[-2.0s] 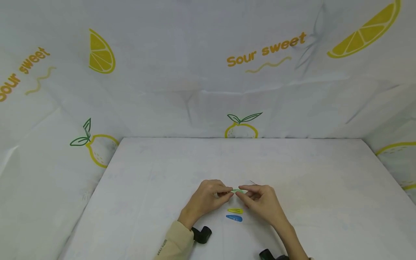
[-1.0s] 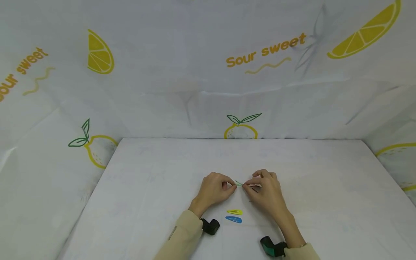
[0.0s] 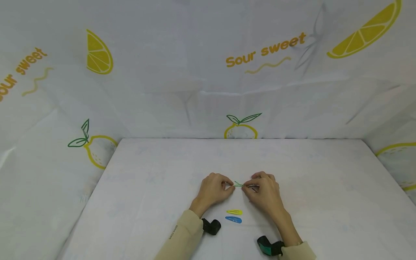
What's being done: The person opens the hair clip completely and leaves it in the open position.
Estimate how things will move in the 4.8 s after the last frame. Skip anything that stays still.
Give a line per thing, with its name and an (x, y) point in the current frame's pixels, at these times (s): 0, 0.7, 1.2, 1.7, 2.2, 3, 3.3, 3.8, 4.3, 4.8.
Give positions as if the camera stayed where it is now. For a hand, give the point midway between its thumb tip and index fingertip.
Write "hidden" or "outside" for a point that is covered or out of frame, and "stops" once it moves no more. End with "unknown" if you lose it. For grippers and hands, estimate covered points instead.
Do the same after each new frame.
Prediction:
yellow snap hair clip: (235, 212) (235, 212) (235, 212) (235, 211) (235, 207) (234, 201) (234, 201) (234, 200) (234, 197) (233, 196)
left hand: (239, 186) (232, 201) (234, 212) (236, 213) (237, 209) (238, 204) (238, 203) (238, 202) (238, 200) (238, 198)
right hand: (249, 188) (247, 196) (242, 215) (240, 215) (240, 210) (239, 205) (239, 204) (238, 202) (239, 201) (238, 199)

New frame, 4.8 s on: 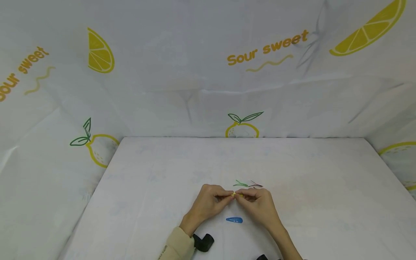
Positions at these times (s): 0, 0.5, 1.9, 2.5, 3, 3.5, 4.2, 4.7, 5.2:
blue snap hair clip: (235, 220) (235, 220) (235, 220) (235, 220) (235, 220) (235, 220) (234, 220) (235, 219) (235, 208)
left hand: (239, 197) (240, 196) (243, 196) (242, 196) (242, 195) (237, 197) (237, 220) (239, 221) (238, 211)
right hand: (239, 198) (240, 197) (250, 198) (251, 197) (250, 197) (251, 195) (242, 219) (239, 222) (238, 211)

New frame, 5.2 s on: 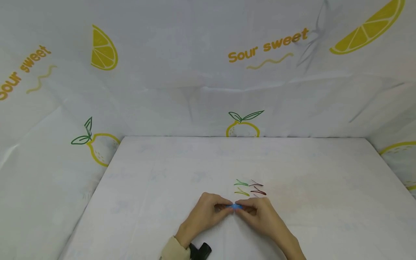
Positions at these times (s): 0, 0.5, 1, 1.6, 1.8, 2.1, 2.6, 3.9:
blue snap hair clip: (236, 207) (236, 200) (235, 199) (235, 198) (235, 197) (235, 197) (236, 197) (242, 199)
left hand: (239, 209) (239, 203) (238, 203) (240, 200) (239, 199) (239, 199) (239, 199) (243, 202)
right hand: (239, 210) (240, 204) (240, 202) (239, 201) (240, 201) (240, 200) (241, 200) (251, 203)

